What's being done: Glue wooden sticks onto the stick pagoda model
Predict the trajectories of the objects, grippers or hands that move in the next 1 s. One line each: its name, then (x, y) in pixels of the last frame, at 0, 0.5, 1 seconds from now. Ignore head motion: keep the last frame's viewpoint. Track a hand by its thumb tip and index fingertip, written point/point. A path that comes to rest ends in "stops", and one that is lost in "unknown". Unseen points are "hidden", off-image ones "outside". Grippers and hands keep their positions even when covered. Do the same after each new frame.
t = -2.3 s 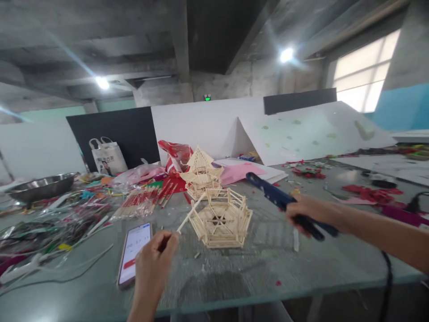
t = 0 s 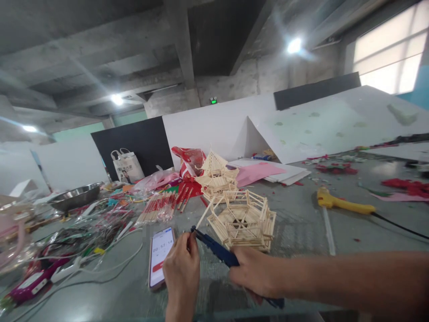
blue-handled cutters: (229, 259) (228, 253) (225, 250)
left hand: (191, 237)/(193, 241) (189, 232)/(192, 235) (188, 229)/(192, 231)
right hand: (239, 283)/(243, 290) (234, 272)/(237, 274) (234, 269)/(236, 272)

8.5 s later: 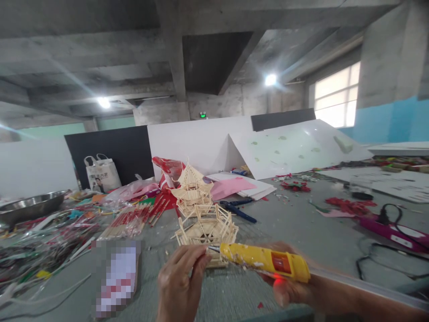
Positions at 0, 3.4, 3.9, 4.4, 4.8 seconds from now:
yellow hot glue gun: (267, 260) hidden (274, 204) stops
thin wooden stick: (206, 247) (201, 205) (214, 229) (213, 233) (211, 233)
left hand: (204, 257)/(208, 253) (206, 211)/(205, 210) (214, 232)/(214, 239) (211, 236)/(212, 243) (209, 236)/(212, 244)

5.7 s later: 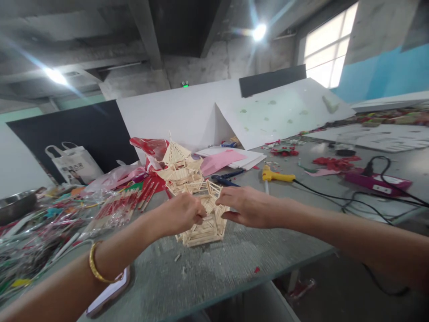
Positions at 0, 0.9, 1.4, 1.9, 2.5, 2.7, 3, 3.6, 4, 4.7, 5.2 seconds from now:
right hand: (225, 215)/(219, 209) (226, 217)/(214, 208) (217, 221)/(209, 216) (214, 220)/(211, 216) stops

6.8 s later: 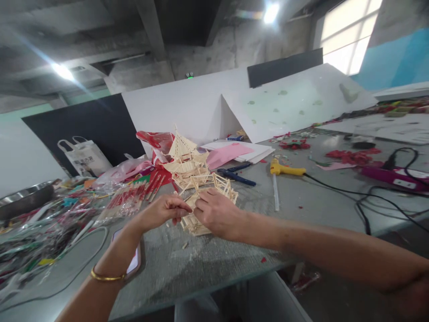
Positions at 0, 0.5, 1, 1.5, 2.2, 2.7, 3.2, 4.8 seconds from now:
thin wooden stick: (193, 212) (194, 212) (195, 211) (196, 212) (196, 211) (208, 209) (208, 209) hidden
left hand: (190, 213)/(192, 215) (190, 214)/(192, 216) (192, 215)/(192, 214) (192, 217)/(195, 215) (192, 218)/(194, 215) (186, 209)/(188, 204) (194, 200)/(196, 197) (194, 311)/(202, 300)
right hand: (199, 214)/(200, 215) (200, 215)/(202, 217) (200, 216)/(203, 219) (199, 215)/(203, 218) (200, 214)/(203, 215) (237, 185)/(232, 184) (243, 202)/(238, 203) outside

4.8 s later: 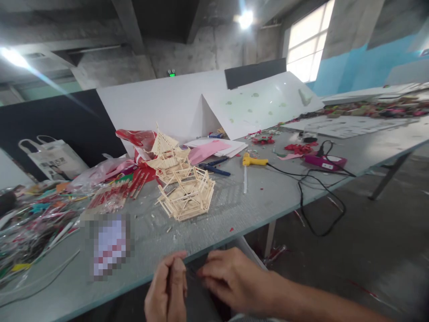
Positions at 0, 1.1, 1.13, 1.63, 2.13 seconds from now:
left hand: (175, 261)/(182, 257) (156, 198)/(158, 192) (157, 198)/(159, 192) (160, 204)/(166, 199) (161, 211)/(167, 204)
right hand: (208, 278)/(200, 281) (219, 204)/(212, 198) (219, 203)/(211, 198) (219, 200)/(211, 197) (220, 194)/(214, 193)

